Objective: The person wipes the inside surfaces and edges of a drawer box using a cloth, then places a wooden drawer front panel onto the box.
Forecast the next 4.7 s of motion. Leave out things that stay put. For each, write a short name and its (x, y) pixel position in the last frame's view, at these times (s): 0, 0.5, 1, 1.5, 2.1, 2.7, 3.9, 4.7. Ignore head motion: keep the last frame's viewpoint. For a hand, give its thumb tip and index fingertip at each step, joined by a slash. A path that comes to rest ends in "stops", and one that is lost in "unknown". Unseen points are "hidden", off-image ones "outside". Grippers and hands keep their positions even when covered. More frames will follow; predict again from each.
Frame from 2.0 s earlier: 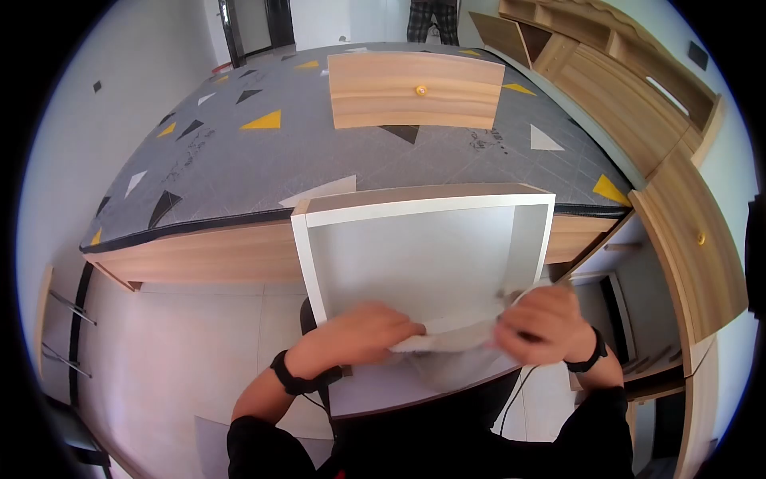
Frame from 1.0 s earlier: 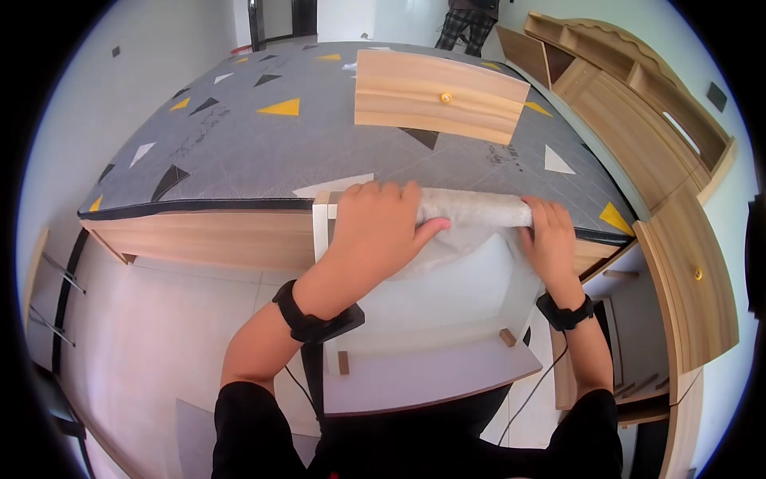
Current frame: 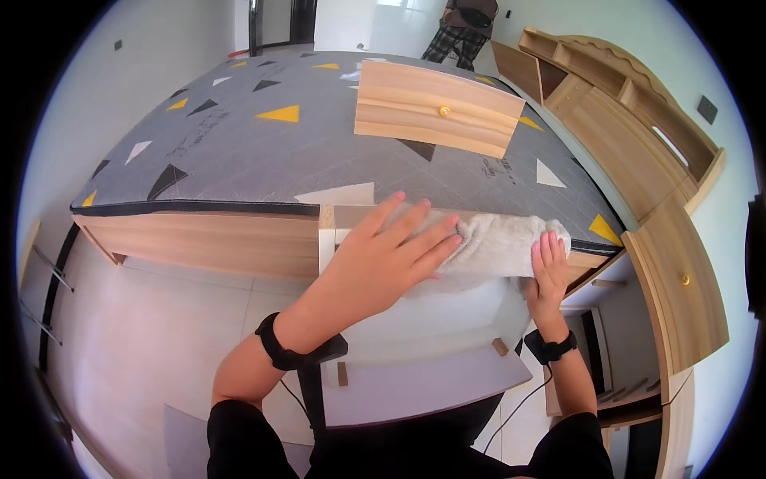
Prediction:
light gray cloth: (497, 248) (482, 269) (492, 313) (470, 351) (460, 361) (463, 352) (471, 325) (467, 268)
left hand: (429, 273)/(453, 237) (400, 293)/(387, 280) (423, 340)/(413, 327) (413, 354)/(403, 344) (406, 359)/(396, 349) (409, 341)/(431, 328) (394, 324)/(427, 311) (342, 306)/(366, 253)
right hand: (538, 265)/(530, 240) (527, 278)/(517, 258) (518, 304)/(525, 285) (502, 358)/(506, 345) (505, 358)/(508, 336) (514, 340)/(527, 326) (513, 324)/(516, 309) (555, 255)/(591, 222)

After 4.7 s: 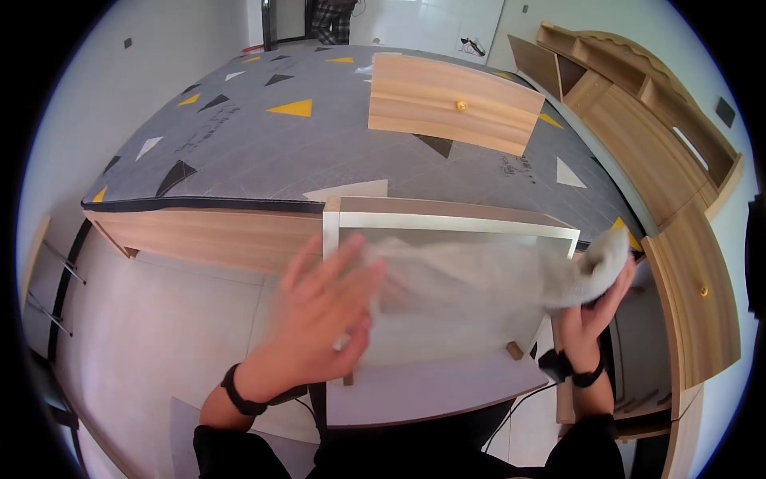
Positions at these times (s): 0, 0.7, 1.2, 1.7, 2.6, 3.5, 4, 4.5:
light gray cloth: (485, 278) (429, 211) (436, 209) (435, 209) (440, 218) (430, 220) (422, 232) (488, 241)
white drawer box: (443, 309) (455, 306) (461, 302) (461, 304) (457, 302) (456, 290) (462, 297) (473, 301)
left hand: (348, 314)/(375, 259) (369, 237)/(372, 190) (363, 234)/(373, 192) (364, 234)/(392, 200) (370, 256)/(381, 258) (380, 264)/(397, 264) (377, 259)/(393, 261) (396, 279)/(434, 263)
right hand: (578, 264)/(618, 230) (422, 236)/(436, 199) (443, 229)/(448, 198) (453, 231)/(445, 202) (434, 259)/(418, 241) (447, 231)/(432, 191) (446, 234)/(425, 201) (512, 255)/(497, 243)

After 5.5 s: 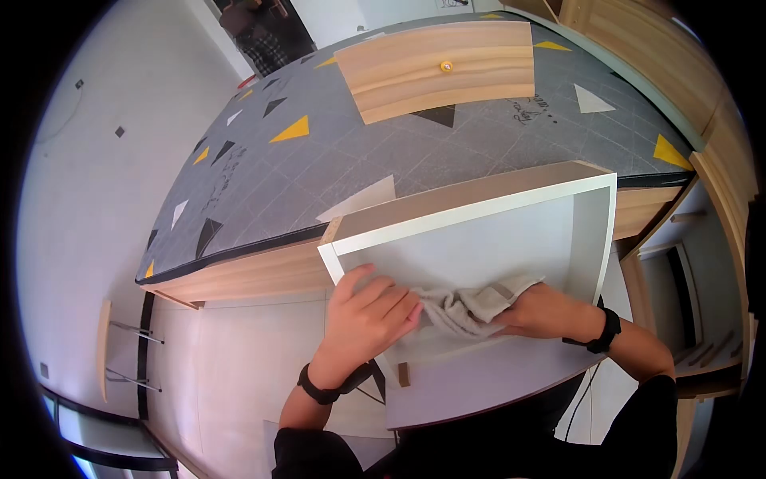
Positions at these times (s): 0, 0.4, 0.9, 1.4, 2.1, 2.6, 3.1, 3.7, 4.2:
light gray cloth: (469, 307) (480, 290) (449, 290) (483, 274) (494, 273) (496, 259) (498, 247) (504, 271) (495, 304)
left hand: (411, 300)/(409, 297) (413, 300)/(410, 298) (413, 297)/(406, 301) (416, 333)/(422, 319) (454, 343)/(481, 308) (451, 323)/(457, 272) (463, 289)/(464, 234) (463, 323)/(480, 284) (458, 338)/(475, 323)
right hand: (501, 329)/(482, 318) (498, 279)/(480, 243) (445, 252)/(412, 231) (519, 246)/(514, 204) (514, 265)/(519, 209) (521, 253)/(538, 198) (524, 247)/(552, 191) (538, 284)/(553, 255) (534, 319)/(545, 315)

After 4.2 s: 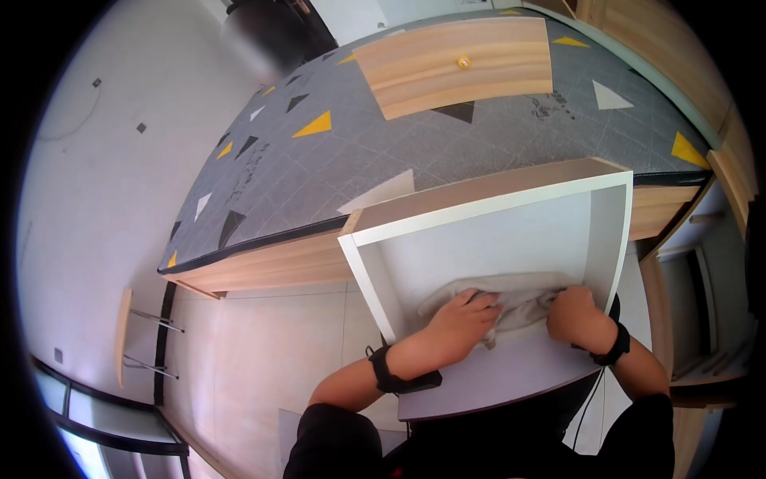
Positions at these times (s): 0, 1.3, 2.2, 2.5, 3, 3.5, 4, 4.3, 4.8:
light gray cloth: (512, 299) (469, 332) (438, 347) (465, 373) (484, 361) (487, 347) (490, 350) (498, 346) (498, 341)
left hand: (474, 332)/(492, 318) (352, 329)/(369, 294) (420, 341)/(433, 312) (457, 353)/(481, 347) (456, 378)/(455, 355) (432, 358)/(455, 330) (429, 371)/(439, 334) (413, 362)/(436, 335) (401, 352)/(428, 334)
right hand: (551, 317)/(561, 314) (596, 314)/(591, 304) (548, 310)/(540, 271) (494, 367)/(476, 334) (529, 353)/(507, 336) (548, 331)/(541, 311) (547, 367)/(544, 326) (573, 361)/(565, 327) (601, 333)/(577, 313)

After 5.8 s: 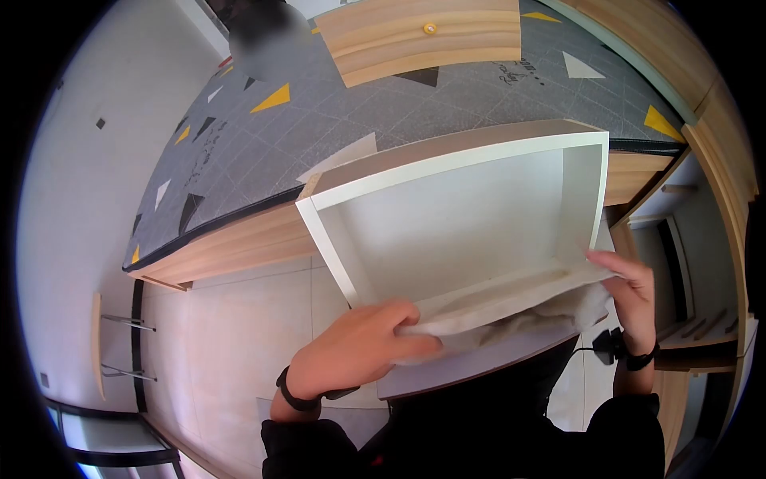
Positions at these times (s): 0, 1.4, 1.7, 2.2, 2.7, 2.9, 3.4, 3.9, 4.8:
light gray cloth: (503, 307) (406, 199) (406, 208) (427, 238) (416, 223) (412, 232) (429, 247) (448, 280) (463, 331)
white drawer box: (462, 248) (468, 249) (471, 254) (477, 272) (472, 256) (467, 251) (464, 251) (464, 251) (467, 257)
left hand: (383, 349)/(436, 341) (355, 211)/(330, 167) (352, 223)/(335, 182) (350, 266)/(354, 222) (353, 216)/(353, 174) (354, 223)/(356, 186) (399, 269)/(398, 257) (419, 305)/(408, 307) (448, 392)/(445, 375)
right hand: (599, 281)/(580, 256) (431, 186)/(407, 144) (448, 184)/(411, 162) (474, 231)/(436, 261) (457, 221)/(422, 203) (446, 212)/(407, 192) (453, 212)/(415, 189) (475, 298)/(450, 275) (545, 354)/(542, 334)

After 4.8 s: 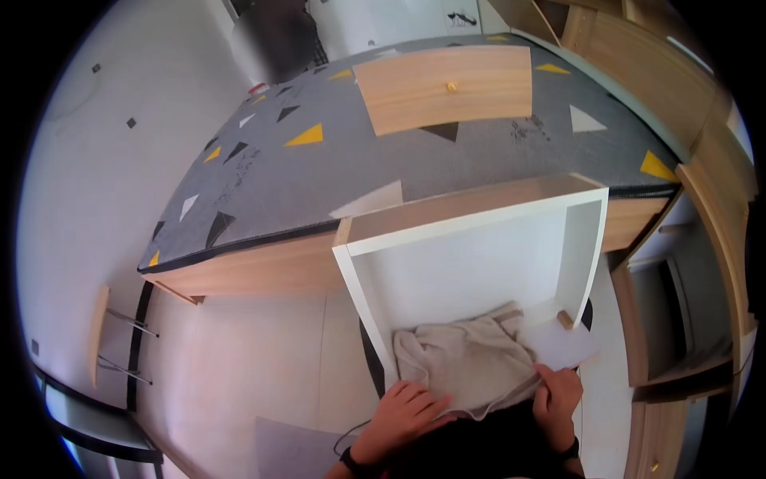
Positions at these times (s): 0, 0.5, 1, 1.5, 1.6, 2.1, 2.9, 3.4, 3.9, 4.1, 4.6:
light gray cloth: (467, 359) (462, 364) (465, 361) (462, 354) (461, 354) (455, 354) (474, 351) (498, 345) (501, 343) (494, 342) (483, 351)
left hand: (450, 414)/(449, 397) (433, 415)/(442, 408) (440, 401)/(436, 392) (438, 399)/(430, 394) (436, 399)/(430, 394) (419, 397)/(415, 389) (467, 408)/(474, 382) (494, 393)/(510, 368) (484, 399)/(494, 378) (459, 404)/(469, 385) (442, 411)/(464, 389)
right hand: (542, 383)/(538, 364) (494, 393)/(492, 391) (498, 401)/(489, 393) (476, 398)/(464, 392) (467, 399)/(452, 391) (430, 414)/(428, 404) (513, 397)/(504, 388) (549, 376)/(545, 361) (502, 381)/(502, 372) (476, 384)/(479, 378) (478, 399)/(472, 384)

